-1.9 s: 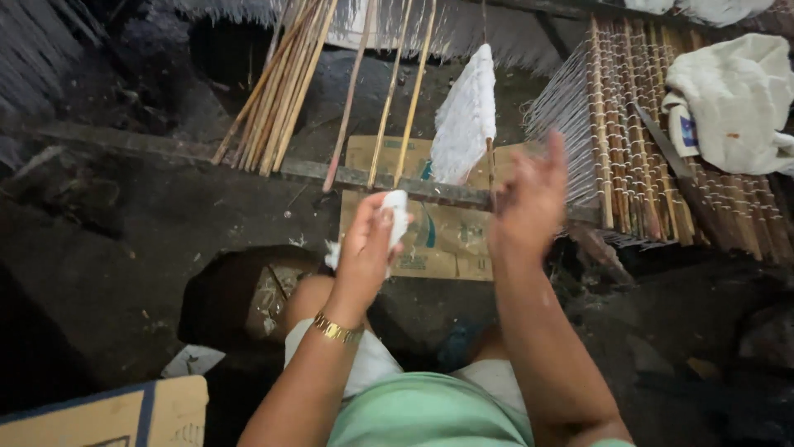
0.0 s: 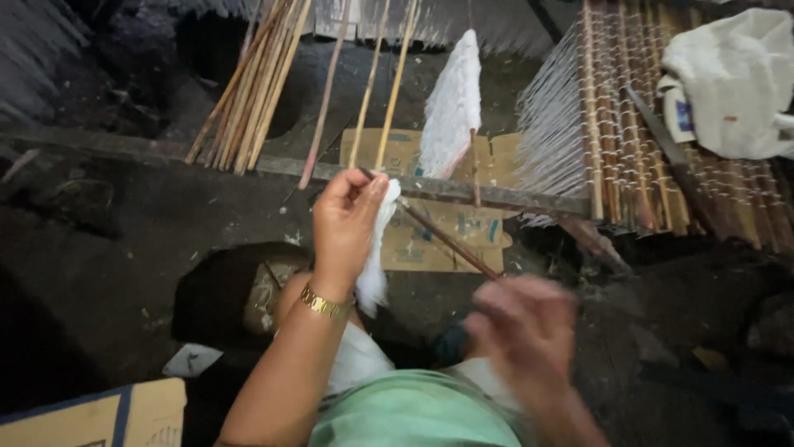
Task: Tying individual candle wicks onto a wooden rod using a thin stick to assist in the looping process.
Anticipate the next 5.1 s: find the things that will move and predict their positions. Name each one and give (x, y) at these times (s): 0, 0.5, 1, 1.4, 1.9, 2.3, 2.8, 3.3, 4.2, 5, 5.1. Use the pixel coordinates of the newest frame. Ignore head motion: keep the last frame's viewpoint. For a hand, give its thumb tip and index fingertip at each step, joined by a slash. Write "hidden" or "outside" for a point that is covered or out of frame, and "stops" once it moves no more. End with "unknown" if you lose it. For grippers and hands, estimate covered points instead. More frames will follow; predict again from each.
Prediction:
dark brown wooden rod: (478, 264) (468, 252) (457, 234) (486, 232) (491, 260) (475, 229) (464, 221) (457, 241) (373, 179) (364, 182) (363, 190)
bundle of white candle wicks: (377, 242) (374, 215) (434, 251) (444, 230) (454, 255) (442, 251) (469, 255) (482, 265) (480, 266) (489, 259) (492, 267)
left hand: (381, 181)/(375, 194) (365, 161)/(365, 174) (452, 221)/(442, 224) (423, 212)/(430, 216) (423, 210)/(439, 213) (375, 179)/(397, 183) (468, 244)/(461, 238) (458, 227)/(468, 232) (489, 255)/(492, 246) (479, 247)/(470, 253) (489, 256)/(481, 269)
right hand: (468, 320)/(479, 291) (523, 300)/(514, 287) (501, 284)/(501, 269) (528, 278)/(528, 262) (496, 276)/(496, 256) (516, 260)/(521, 241) (509, 244)/(502, 234) (491, 259)/(493, 232) (507, 246)/(509, 233) (494, 252)/(500, 236) (482, 245)/(494, 234)

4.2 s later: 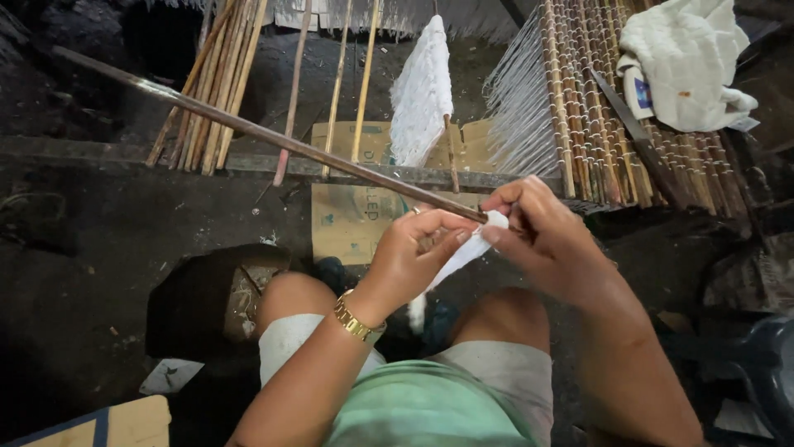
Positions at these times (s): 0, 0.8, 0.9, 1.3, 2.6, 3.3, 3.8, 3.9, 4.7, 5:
dark brown wooden rod: (354, 170) (345, 174) (344, 182) (357, 170) (339, 170) (333, 156) (394, 177) (400, 175) (447, 188) (463, 176)
bundle of white candle wicks: (465, 251) (473, 243) (477, 250) (470, 257) (468, 249) (477, 247) (483, 244) (479, 242) (503, 243) (510, 248)
left hand: (473, 239)/(475, 230) (462, 232)/(454, 239) (473, 240)/(466, 253) (458, 225)/(444, 203) (472, 232)/(464, 240) (476, 236)/(473, 234) (429, 208)/(429, 212) (406, 193)/(414, 205) (294, 159)/(302, 157) (315, 167)/(328, 165)
right hand: (490, 229)/(491, 215) (478, 236)/(483, 219) (466, 229)/(476, 218) (484, 219)/(489, 223) (496, 215)/(487, 217) (476, 222)/(484, 216) (504, 216)/(506, 207) (510, 215)/(502, 202) (531, 217)/(530, 216) (540, 204)/(546, 202)

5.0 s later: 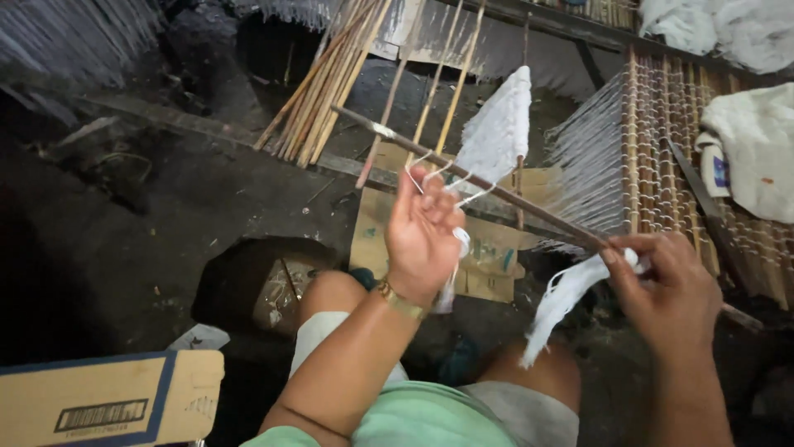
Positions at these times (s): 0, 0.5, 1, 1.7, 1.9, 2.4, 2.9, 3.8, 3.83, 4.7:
dark brown wooden rod: (533, 211) (546, 213) (585, 154) (418, 162) (417, 157) (417, 158) (418, 163) (423, 156) stops
bundle of white candle wicks: (568, 288) (565, 286) (639, 309) (548, 265) (550, 261) (551, 273) (534, 276) (551, 268) (548, 269) (538, 273)
left hand: (406, 175)/(419, 175) (402, 174)/(419, 172) (421, 239)/(429, 249) (546, 266)/(543, 250) (548, 263)/(546, 252) (541, 259)/(544, 257) (511, 236)/(511, 239) (540, 256)/(532, 266) (530, 248)/(523, 260) (493, 209)/(492, 219)
right hand: (608, 252)/(614, 251) (623, 256)/(629, 250) (733, 232)/(734, 222) (596, 260)/(595, 259) (569, 253)/(599, 253) (586, 272)/(564, 252) (562, 261)/(573, 267) (572, 259)/(585, 276) (571, 259)/(585, 276) (583, 258)/(583, 248)

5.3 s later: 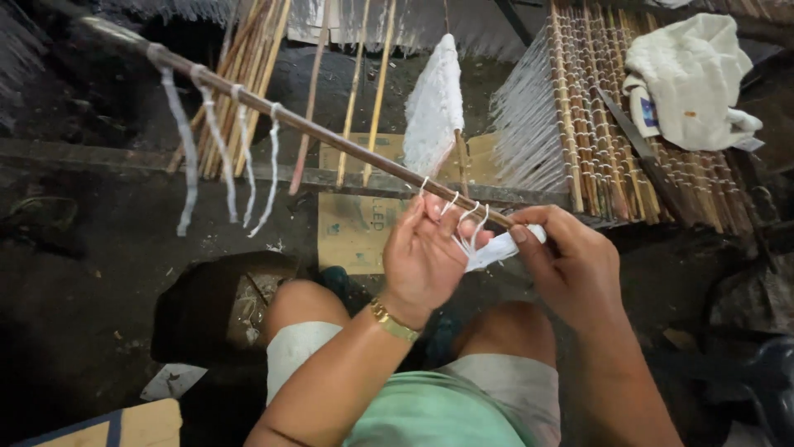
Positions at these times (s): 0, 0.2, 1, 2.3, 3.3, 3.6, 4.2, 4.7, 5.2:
dark brown wooden rod: (360, 153) (350, 150) (489, 108) (332, 153) (331, 128) (332, 141) (334, 146) (349, 130) (344, 135)
bundle of white candle wicks: (496, 248) (481, 251) (569, 242) (506, 260) (503, 256) (497, 259) (496, 270) (502, 271) (507, 267)
left hand: (416, 199)/(434, 217) (359, 182)/(379, 186) (349, 235)/(362, 242) (509, 262)/(509, 253) (511, 261)/(506, 246) (473, 231)/(484, 235) (472, 228)/(477, 240) (490, 236)/(498, 236) (468, 213)/(479, 219)
right hand: (516, 232)/(520, 235) (519, 232)/(518, 223) (637, 182)/(639, 179) (532, 246)/(527, 232) (539, 234)/(522, 219) (528, 240)/(527, 224) (531, 249)/(536, 232) (545, 242)/(534, 225) (547, 227)/(547, 217)

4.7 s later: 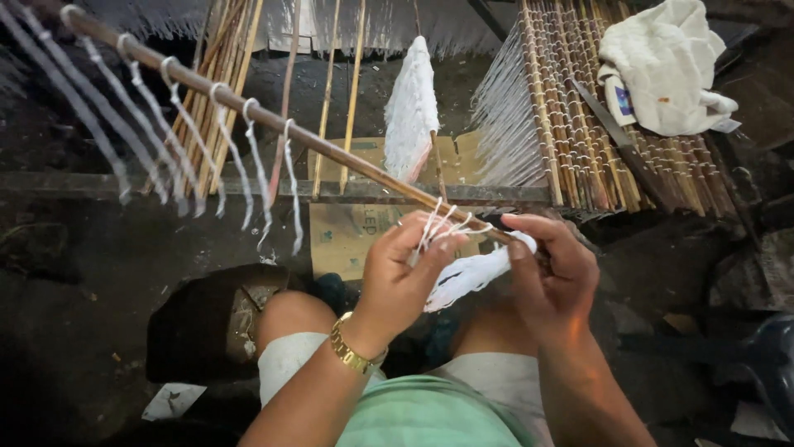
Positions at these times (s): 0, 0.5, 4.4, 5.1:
dark brown wooden rod: (310, 140) (311, 145) hidden (323, 162)
bundle of white candle wicks: (474, 272) (488, 263) hidden (489, 259)
left hand: (456, 238)/(466, 238) (437, 216)/(449, 220) (522, 228)/(515, 190) (476, 249)/(472, 243)
right hand: (514, 240)/(504, 223) (519, 224)/(518, 215) (501, 193)/(496, 181) (504, 231)/(491, 215)

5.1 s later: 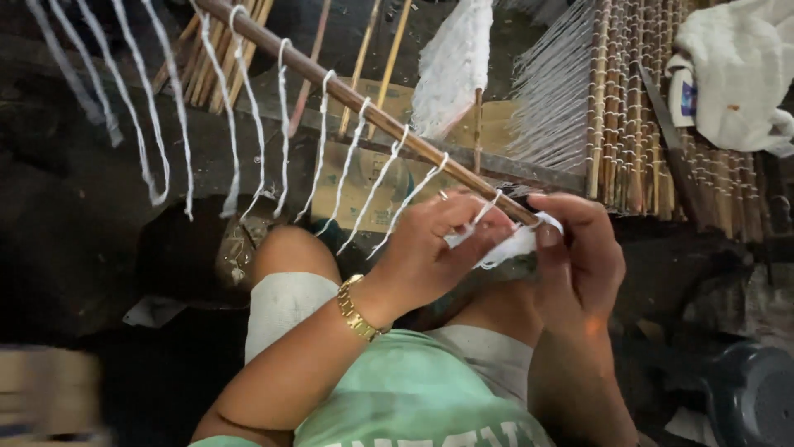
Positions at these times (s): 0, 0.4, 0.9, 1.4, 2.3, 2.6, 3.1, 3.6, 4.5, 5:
dark brown wooden rod: (347, 97) (324, 79) (338, 72) (314, 114) (308, 82) (330, 85) (334, 47) outside (591, 53) (591, 57)
bundle of white candle wicks: (511, 245) (513, 236) (500, 243) (471, 223) (493, 176) (485, 195) (458, 262) (485, 178) stops
left hand: (511, 237)/(507, 229) (518, 232)/(515, 226) (513, 210)/(518, 202) (425, 150)/(441, 146) (489, 171)/(492, 191) (474, 194)/(479, 194) (460, 158)/(479, 180) (413, 213)/(415, 228) (367, 249)/(367, 252) (369, 250)/(366, 253)
right hand: (551, 223)/(536, 200) (565, 220)/(530, 195) (544, 219)/(528, 198) (524, 191)/(518, 187) (522, 193)/(514, 162) (529, 189)/(506, 162) (543, 186)/(529, 157) outside (570, 180)/(570, 152) (560, 172)/(564, 148)

